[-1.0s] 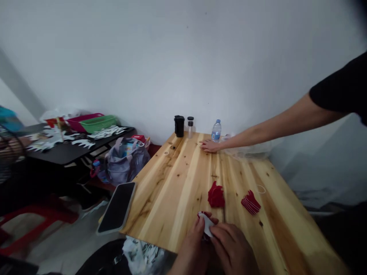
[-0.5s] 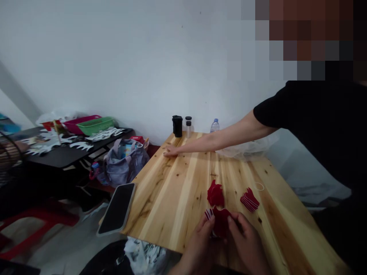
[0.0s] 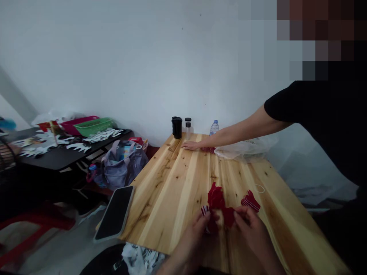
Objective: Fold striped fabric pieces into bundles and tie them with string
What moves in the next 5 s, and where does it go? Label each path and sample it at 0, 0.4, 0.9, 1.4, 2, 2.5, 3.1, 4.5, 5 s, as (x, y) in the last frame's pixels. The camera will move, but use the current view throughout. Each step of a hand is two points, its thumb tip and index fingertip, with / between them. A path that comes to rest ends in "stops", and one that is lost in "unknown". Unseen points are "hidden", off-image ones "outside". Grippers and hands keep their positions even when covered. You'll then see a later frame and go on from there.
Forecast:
small bunch of striped fabric pieces: (209, 218) (199, 189) (205, 190) (205, 188) (205, 202) (229, 226) (228, 220) (211, 221) (202, 212)
red fabric piece: (228, 216) (216, 199) (215, 199) (215, 197) hidden hidden hidden hidden hidden
left hand: (208, 210)/(214, 211) (207, 183)/(205, 189) (212, 191)/(209, 197) (212, 188)/(211, 194) (199, 195)/(208, 195) (222, 220)/(235, 220) (230, 223)/(234, 217) (211, 221)/(217, 218) (204, 205)/(207, 204)
right hand: (233, 213)/(235, 212) (222, 204)/(228, 204) (221, 201)/(227, 205) (218, 206)/(219, 202) (213, 219)/(213, 209) (242, 246)/(236, 232) (239, 237)/(233, 231) (223, 235)/(215, 228) (228, 205)/(228, 207)

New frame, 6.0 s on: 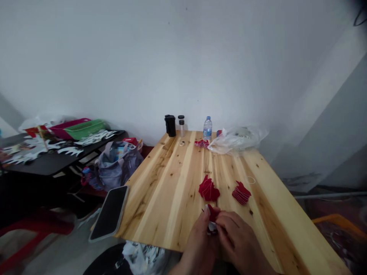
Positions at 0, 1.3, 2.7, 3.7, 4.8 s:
small bunch of striped fabric pieces: (212, 218) (196, 218) (217, 220) (202, 225) (203, 214)
red fabric piece: hidden (218, 205) (211, 194) stops
left hand: (207, 208)/(217, 210) (191, 208)/(198, 207) (213, 209)/(221, 207) (199, 216)/(210, 214) (200, 208)/(211, 207)
right hand: (222, 227)/(216, 228) (222, 203)/(220, 203) (230, 227)/(222, 220) (215, 240)/(204, 231) (212, 236)/(204, 232)

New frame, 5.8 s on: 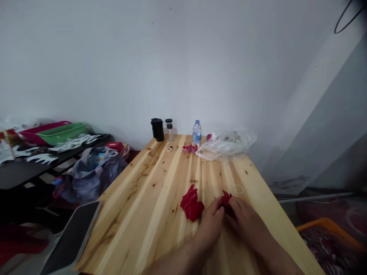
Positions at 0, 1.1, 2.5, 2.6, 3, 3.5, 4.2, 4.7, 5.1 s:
stack of red and white striped fabric: (227, 202) (231, 204) (232, 209) (236, 210) (231, 208) (236, 212) stops
left hand: (222, 210)/(223, 197) (220, 206)/(230, 198) (235, 221)/(232, 208) (236, 221)/(231, 208) (234, 216)/(231, 208) (236, 226)/(233, 214) (239, 220)/(234, 213) (238, 219)/(233, 211) (237, 224)/(236, 211)
right hand: (228, 213)/(226, 207) (233, 205)/(231, 205) (238, 214)/(237, 197) (238, 217)/(240, 198) (236, 217)/(236, 198) (234, 214)/(233, 204) (243, 213)/(240, 198) (237, 221)/(239, 203) (235, 215)/(237, 199)

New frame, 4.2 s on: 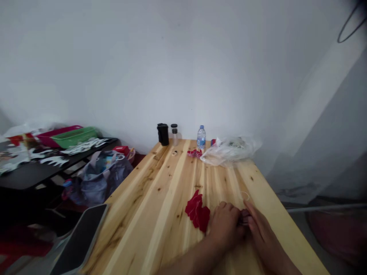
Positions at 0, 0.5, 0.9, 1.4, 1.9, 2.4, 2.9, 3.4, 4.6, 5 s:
stack of red and white striped fabric: (244, 218) (242, 218) (245, 219) (242, 220) (243, 218) (245, 220) (248, 221) (247, 218) (249, 216) (251, 216)
right hand: (251, 221)/(246, 205) (244, 230)/(246, 210) (241, 223)/(243, 205) (240, 221)/(240, 208) (240, 219)/(239, 207) (250, 225)/(247, 209) (254, 215)/(249, 198) (256, 224)/(251, 206) (246, 222)/(255, 211) (250, 221)/(253, 210)

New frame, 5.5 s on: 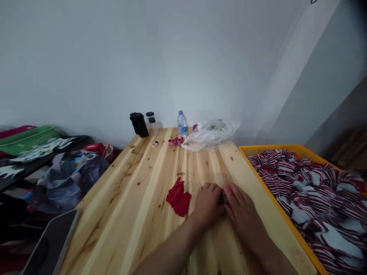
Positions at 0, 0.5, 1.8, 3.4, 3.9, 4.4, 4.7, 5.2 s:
stack of red and white striped fabric: (223, 198) (223, 201) (207, 210) (222, 205) (230, 200) (230, 206) (233, 204) (236, 204)
left hand: (224, 206)/(223, 196) (225, 206)/(225, 194) (209, 216)/(213, 215) (225, 211)/(225, 209) (231, 210)/(231, 202) (234, 218)/(228, 195) (229, 207)/(228, 201) (231, 212)/(233, 204)
right hand: (227, 204)/(224, 187) (225, 207)/(223, 189) (234, 202)/(232, 196) (236, 205)/(230, 208) (237, 208)/(235, 192) (236, 216)/(231, 197) (231, 212)/(235, 192) (232, 206)/(234, 190)

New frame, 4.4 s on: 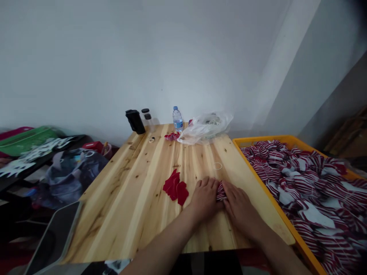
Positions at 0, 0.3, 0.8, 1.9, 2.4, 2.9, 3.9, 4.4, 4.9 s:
stack of red and white striped fabric: (221, 192) (224, 190) (226, 190) (226, 191) (225, 195) (222, 194) (232, 193) (226, 217) (219, 219)
left hand: (225, 202)/(220, 183) (220, 193)/(220, 188) (222, 197)/(224, 190) (230, 202)/(226, 183) (229, 207)/(225, 184) (230, 204)/(226, 183) (232, 203)/(231, 190) (227, 231)/(222, 215) (222, 230)/(217, 221)
right hand: (226, 201)/(222, 185) (222, 197)/(225, 179) (222, 192)/(224, 178) (232, 197)/(229, 180) (227, 203)/(227, 183) (228, 208)/(224, 187) (243, 187)/(233, 179) (233, 202)/(228, 206) (223, 217)/(219, 207)

